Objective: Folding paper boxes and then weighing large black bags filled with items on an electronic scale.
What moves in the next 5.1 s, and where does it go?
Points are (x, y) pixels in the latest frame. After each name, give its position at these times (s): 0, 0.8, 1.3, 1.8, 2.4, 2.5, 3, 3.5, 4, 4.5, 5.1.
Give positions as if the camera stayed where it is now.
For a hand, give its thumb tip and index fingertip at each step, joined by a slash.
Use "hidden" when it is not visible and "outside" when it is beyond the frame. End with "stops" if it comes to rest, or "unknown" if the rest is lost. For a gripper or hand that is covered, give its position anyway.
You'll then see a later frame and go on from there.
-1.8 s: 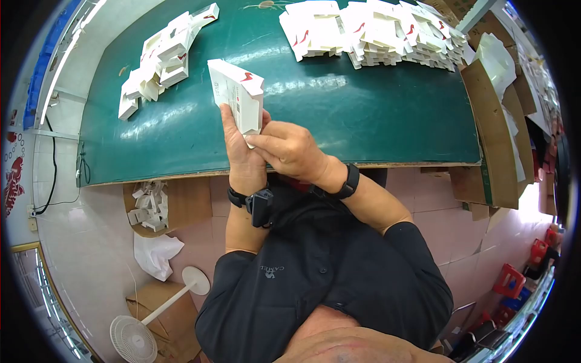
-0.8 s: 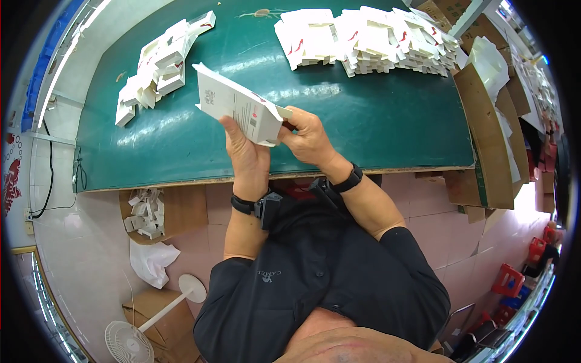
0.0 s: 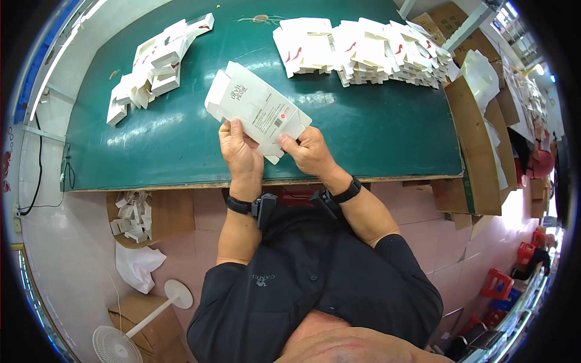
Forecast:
white paper box with red shoe print: (258, 110) (311, 41) (312, 46) stops
white paper box with red shoe print: (168, 53) (168, 53) (168, 53) (168, 53) (168, 53) (168, 53) (168, 53) (168, 53) (168, 53) (168, 49) (131, 73)
left hand: (228, 121)/(236, 118) (241, 143)/(229, 132) (239, 141)/(231, 132) (240, 146)/(234, 138) (183, 157)/(181, 154) (165, 159)/(163, 155) (131, 162)/(133, 158) (134, 147)/(136, 145) (128, 141)/(130, 138) (113, 147)/(116, 144) (116, 81)/(134, 73)
right hand: (281, 140)/(274, 133) (328, 55)/(324, 45) (316, 84)/(312, 69) (290, 135)/(287, 119) (236, 131)/(231, 114) (204, 131)/(201, 114) (145, 144)/(146, 129) (165, 112)/(168, 100) (182, 53)/(191, 58) (177, 56)/(185, 60) (134, 79)/(148, 66)

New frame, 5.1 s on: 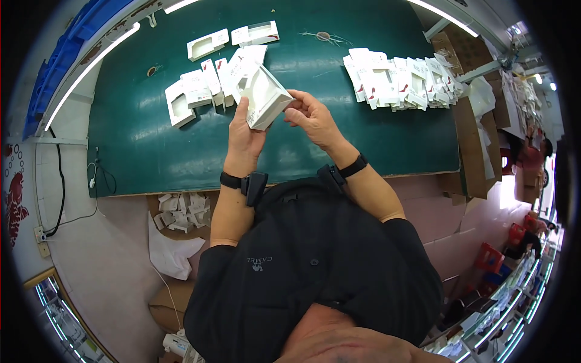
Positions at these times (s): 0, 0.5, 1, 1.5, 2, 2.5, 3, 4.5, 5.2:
white paper box with red shoe print: (265, 96) (257, 101) (247, 105) (256, 101) (250, 106) (239, 109) (240, 112) (257, 92) (275, 97)
left hand: (243, 100)/(254, 92) (233, 102)/(250, 92) (231, 111)/(250, 103) (239, 106)/(252, 94) (231, 110)/(246, 99) (225, 112)/(238, 101) (227, 114)/(238, 102) (252, 100)/(257, 88) (266, 98)/(279, 93)
right hand: (288, 111)/(286, 95) (261, 120)/(269, 87) (272, 122)/(269, 99) (267, 123)/(277, 87) (262, 123)/(269, 90) (260, 119)/(264, 93) (269, 114)/(266, 102) (283, 133)/(285, 123) (289, 130)/(293, 118)

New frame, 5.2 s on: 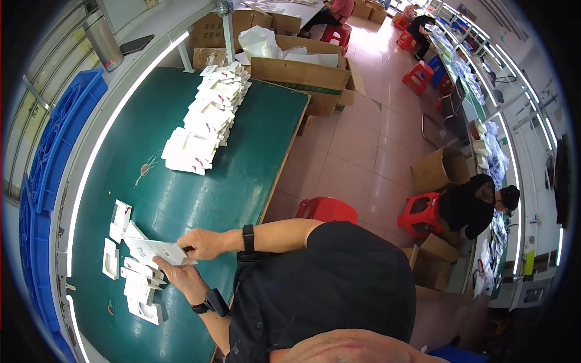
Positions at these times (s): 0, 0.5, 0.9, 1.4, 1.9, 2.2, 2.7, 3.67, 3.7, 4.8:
white paper box with red shoe print: (159, 251) (163, 249) (171, 241) (179, 236) (182, 235) (184, 238) (185, 171) (187, 151) stops
left hand: (155, 260)/(159, 246) (160, 263)/(162, 253) (166, 256)/(166, 248) (177, 253)/(178, 247) (182, 249)/(184, 246) (185, 251)/(186, 248) (187, 263)/(189, 258) (193, 273)/(194, 269) (193, 273)/(194, 269) (210, 270)/(213, 266)
right hand: (186, 256)/(179, 248) (189, 250)/(187, 252) (193, 232)/(193, 236) (200, 223)/(199, 225) (203, 220)/(204, 220) (207, 222)/(208, 219) (212, 163)/(208, 160) (215, 168)/(212, 160) (215, 172)/(212, 165) (271, 228)/(267, 224)

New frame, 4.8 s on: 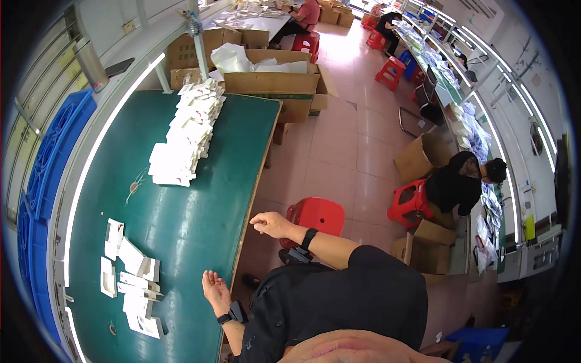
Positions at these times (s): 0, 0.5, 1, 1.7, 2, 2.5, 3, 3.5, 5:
left hand: (203, 274)/(206, 271) (235, 255)/(235, 251) (275, 253)/(278, 246) (282, 260)/(286, 256) (262, 257)/(264, 253) (232, 260)/(234, 256) (245, 256)/(247, 252) (301, 251)/(303, 241) (355, 247)/(348, 245)
right hand: (256, 225)/(253, 222) (266, 215)/(262, 213) (214, 223)/(211, 220) (216, 221)/(213, 220) (268, 185)/(259, 165) (372, 219)/(377, 135) (318, 200)/(315, 138) (273, 197)/(270, 160) (439, 211)/(438, 207)

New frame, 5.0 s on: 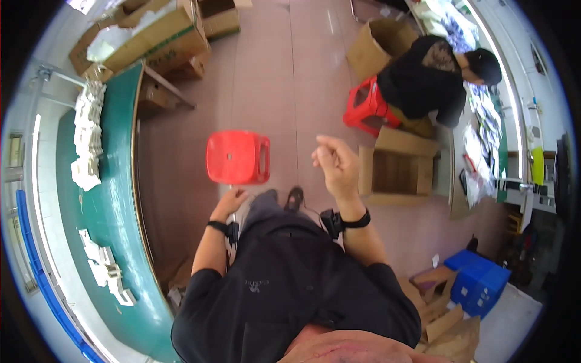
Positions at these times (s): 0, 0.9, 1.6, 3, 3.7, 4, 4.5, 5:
left hand: (247, 195)/(244, 191) (254, 67)/(253, 72) (261, 10)/(260, 12) outside outside outside outside outside
right hand: (322, 150)/(319, 140) (340, 16)/(339, 15) outside outside outside outside unknown

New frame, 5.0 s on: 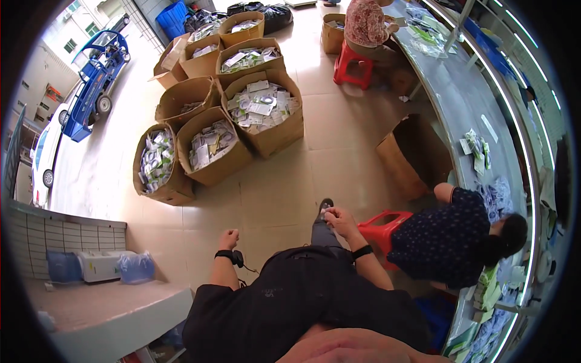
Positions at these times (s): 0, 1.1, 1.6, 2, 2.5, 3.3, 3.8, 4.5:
left hand: (236, 230)/(236, 234) (277, 75)/(276, 79) (272, 49)/(273, 52) (271, 20)/(271, 21) (274, 7)/(274, 9) outside outside outside/(252, 2)
right hand: (326, 212)/(325, 212) (326, 36)/(326, 39) (309, 12)/(308, 15) outside/(305, 0) outside outside outside outside

